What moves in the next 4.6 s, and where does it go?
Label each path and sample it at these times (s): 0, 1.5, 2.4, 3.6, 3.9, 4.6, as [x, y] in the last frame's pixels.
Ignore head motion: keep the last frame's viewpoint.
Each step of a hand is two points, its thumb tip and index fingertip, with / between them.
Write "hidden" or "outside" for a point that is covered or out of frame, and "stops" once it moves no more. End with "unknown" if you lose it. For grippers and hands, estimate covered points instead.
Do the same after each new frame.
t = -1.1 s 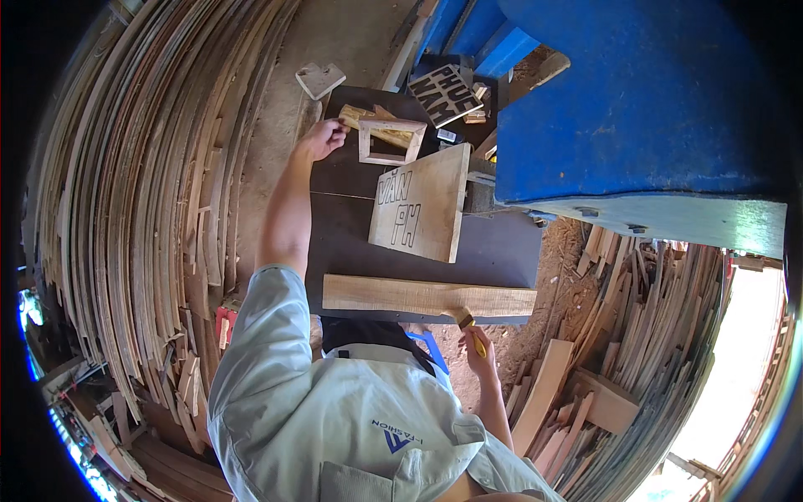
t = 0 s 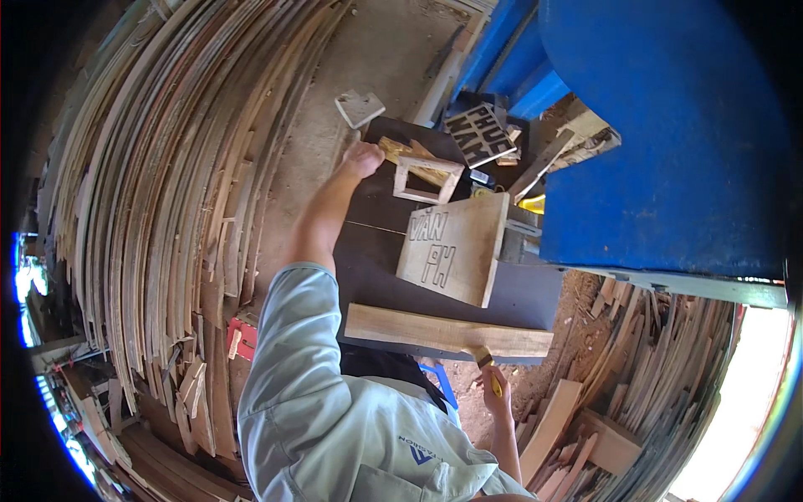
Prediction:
small paintbrush with yellow handle: [488, 369] [488, 364] [498, 371] [485, 386] [477, 399] [454, 408]
left hand: [371, 163]/[370, 164] [367, 177]/[361, 184] [393, 190]/[381, 187] [385, 191]/[379, 192] [385, 198]/[380, 196] [385, 194]/[381, 188]
right hand: [484, 372]/[483, 370] [488, 369]/[485, 369] [496, 374]/[491, 372] [478, 388]/[477, 383] [471, 399]/[470, 396] [452, 409]/[449, 405]

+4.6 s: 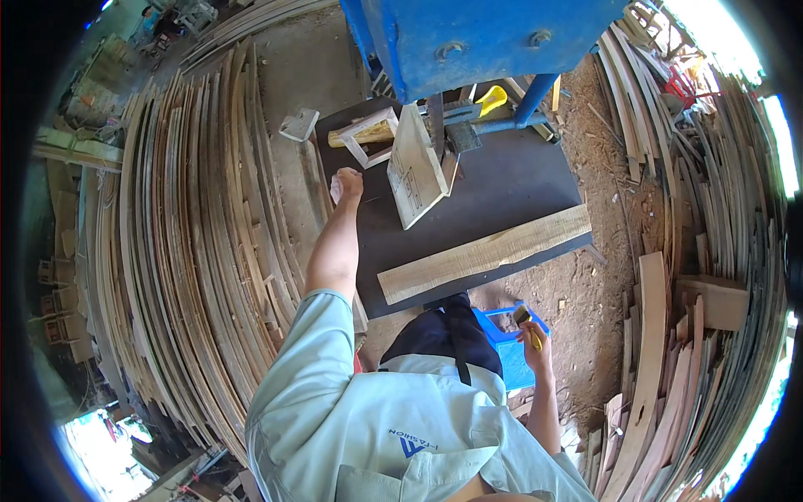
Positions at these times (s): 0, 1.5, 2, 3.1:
small paintbrush with yellow handle: [528, 328] [675, 198] [675, 142] [667, 58]
left hand: [362, 175]/[357, 173] [580, 173]/[580, 180] [598, 96]/[604, 104] [615, 52]/[621, 54]
right hand: [526, 329]/[523, 327] [676, 197]/[672, 196] [676, 141]/[671, 144] [669, 56]/[665, 58]

